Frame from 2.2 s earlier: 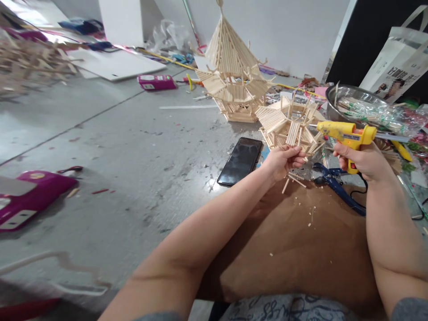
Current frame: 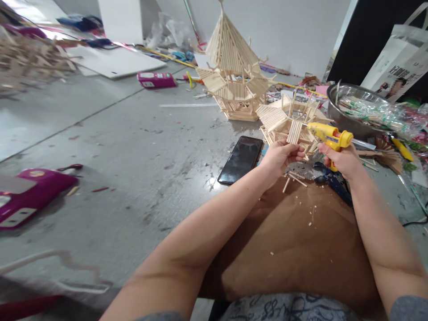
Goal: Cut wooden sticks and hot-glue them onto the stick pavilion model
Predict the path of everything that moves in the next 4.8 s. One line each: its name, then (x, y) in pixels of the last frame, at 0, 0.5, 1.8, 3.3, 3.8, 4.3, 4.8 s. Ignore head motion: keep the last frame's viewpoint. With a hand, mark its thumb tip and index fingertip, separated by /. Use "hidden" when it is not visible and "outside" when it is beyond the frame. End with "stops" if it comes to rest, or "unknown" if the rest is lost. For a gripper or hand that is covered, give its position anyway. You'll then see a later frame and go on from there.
yellow hot glue gun: (331, 137) (333, 140) (325, 146) (335, 138) (330, 137) stops
right hand: (319, 145)/(319, 146) (323, 153)/(326, 156) (313, 157)/(317, 157) (323, 147)/(323, 153) (319, 146)/(322, 157) (319, 146)/(319, 154) (318, 147)/(322, 156)

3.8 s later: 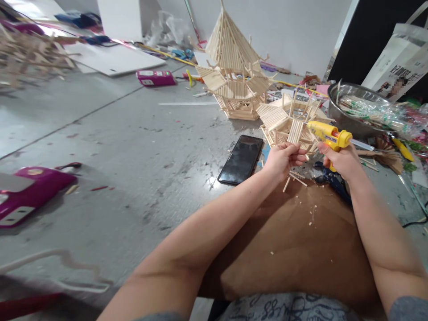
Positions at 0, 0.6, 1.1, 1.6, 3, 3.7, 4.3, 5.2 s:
yellow hot glue gun: (331, 136) (332, 137) (331, 137) (332, 137) (353, 132) (386, 131) (387, 128) (414, 163)
short wooden stick: (298, 180) (298, 180) (298, 180) (298, 180) (298, 180) (303, 182) (313, 168) (316, 177)
left hand: (299, 145)/(300, 149) (299, 146)/(300, 149) (300, 146)/(298, 147) (300, 145)/(298, 147) (298, 161)/(296, 159) (298, 180)/(298, 181) (309, 173)/(311, 171) (309, 179)/(306, 179)
right hand: (319, 146)/(323, 157) (319, 145)/(320, 153) (319, 146)/(323, 155) (319, 147)/(325, 157) (335, 142)/(337, 144) (359, 140)/(359, 142) (363, 135)/(363, 137) (407, 158)/(406, 163)

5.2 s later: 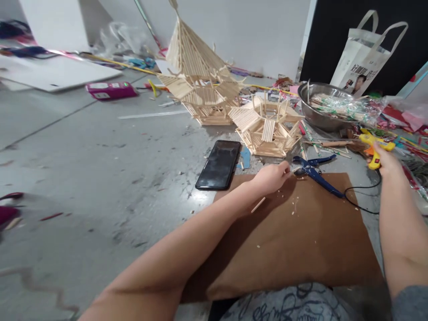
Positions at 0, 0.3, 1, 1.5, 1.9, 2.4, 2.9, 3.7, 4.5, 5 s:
yellow hot glue gun: (374, 146) (360, 149) (360, 159) stops
short wooden stick: (294, 171) (292, 171) (284, 174) (276, 177) hidden hidden hidden hidden hidden hidden
clear and green chopstick wrapper: hidden hidden hidden (308, 134) (337, 119) (304, 187) (300, 182) (286, 169) (286, 189) (292, 216)
wooden chopstick: hidden hidden hidden hidden (338, 121) (309, 178) (314, 168) (333, 157) (306, 178) (284, 154)
wooden chopstick: hidden hidden hidden hidden (339, 121) (309, 181) (315, 171) (333, 159) (308, 182) (310, 164)
left hand: (288, 174)/(286, 174) (287, 173)/(285, 173) (280, 179)/(281, 180) (272, 180)/(271, 183) (264, 179)/(266, 178) (288, 187)/(284, 178) (287, 183)/(281, 189) (262, 168)/(256, 174) (293, 195)/(289, 202) (272, 170)/(268, 180)
right hand: (371, 143)/(371, 147) (358, 144)/(356, 152) (311, 150)/(313, 152) (306, 140)/(308, 143) (345, 139)/(345, 140) (323, 179)/(327, 177) (311, 171)/(307, 171) (369, 149)/(361, 157) (317, 167)/(309, 173) (341, 150)/(330, 159)

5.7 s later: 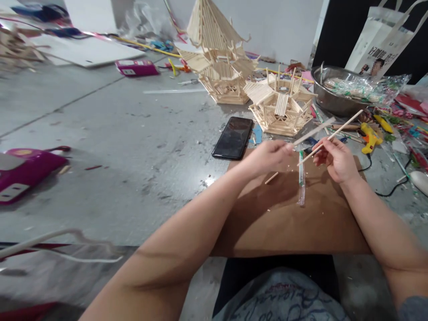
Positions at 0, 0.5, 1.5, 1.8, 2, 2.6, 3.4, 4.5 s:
wooden chopstick: (312, 133) (279, 135) (280, 136) (283, 131) (283, 131) (280, 131) (280, 130) (296, 141)
wooden chopstick: (330, 137) (324, 140) (310, 147) (304, 154) (305, 156) (302, 160) stops
left hand: (292, 148)/(290, 159) (281, 142)/(285, 145) (283, 140)/(286, 141) (287, 135)/(289, 136) (286, 133)/(288, 134) (282, 134)/(286, 134) (282, 136)/(286, 136) (297, 142)/(292, 155)
right hand: (324, 141)/(321, 146) (319, 144)/(318, 149) (305, 153)/(307, 158) (297, 161)/(301, 163) (297, 162)/(301, 165) (287, 127)/(287, 129) (283, 120)/(285, 122) (295, 145)/(293, 147)

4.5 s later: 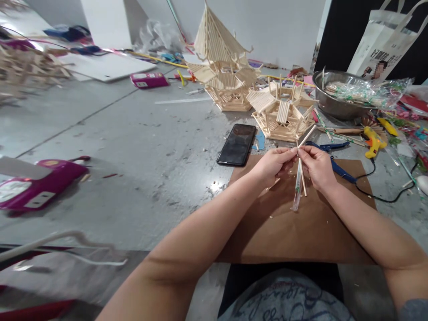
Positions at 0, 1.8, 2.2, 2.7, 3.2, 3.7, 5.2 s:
blue cutter pliers: (334, 159) (325, 133) (323, 139) (319, 137) (308, 148) (301, 153) (325, 169)
wooden chopstick: (298, 147) (289, 154) (290, 144) (291, 130) (293, 138) (296, 143) (300, 155)
right hand: (297, 151)/(294, 153) (322, 147)/(321, 145) (317, 158)/(311, 152) (322, 156)/(324, 138) (317, 164)/(313, 145) (312, 166)/(308, 152) (320, 157)/(330, 181)

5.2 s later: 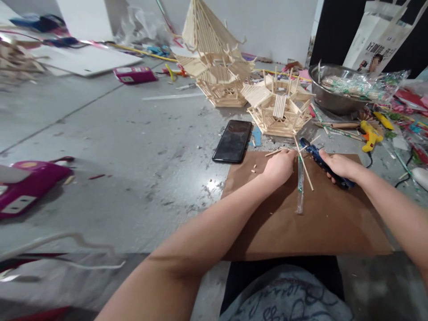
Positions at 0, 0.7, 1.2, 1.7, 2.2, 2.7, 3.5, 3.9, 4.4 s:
blue cutter pliers: (324, 162) (325, 159) (333, 145) stops
wooden chopstick: (298, 151) (294, 151) (292, 146) (290, 144) (295, 160) (296, 163) (292, 151) (295, 156) (302, 157)
cut wooden chopstick piece: hidden hidden hidden hidden (304, 145) (301, 149) (304, 152) (304, 155) (316, 134)
left hand: (290, 159)/(297, 158) (287, 156)/(291, 157) (287, 153)/(289, 155) (288, 151)/(289, 156) (299, 157)/(300, 161) (303, 160)/(302, 165) (295, 150)/(297, 142) (296, 157)/(295, 161) (305, 159)/(304, 165)
right hand: (318, 151)/(328, 175) (315, 151)/(324, 170) (324, 135)/(329, 138) (326, 129)/(327, 130) (302, 145)/(305, 150) (301, 149)/(301, 153) (303, 154)/(300, 158) (303, 153)/(302, 153) (304, 144)/(306, 152)

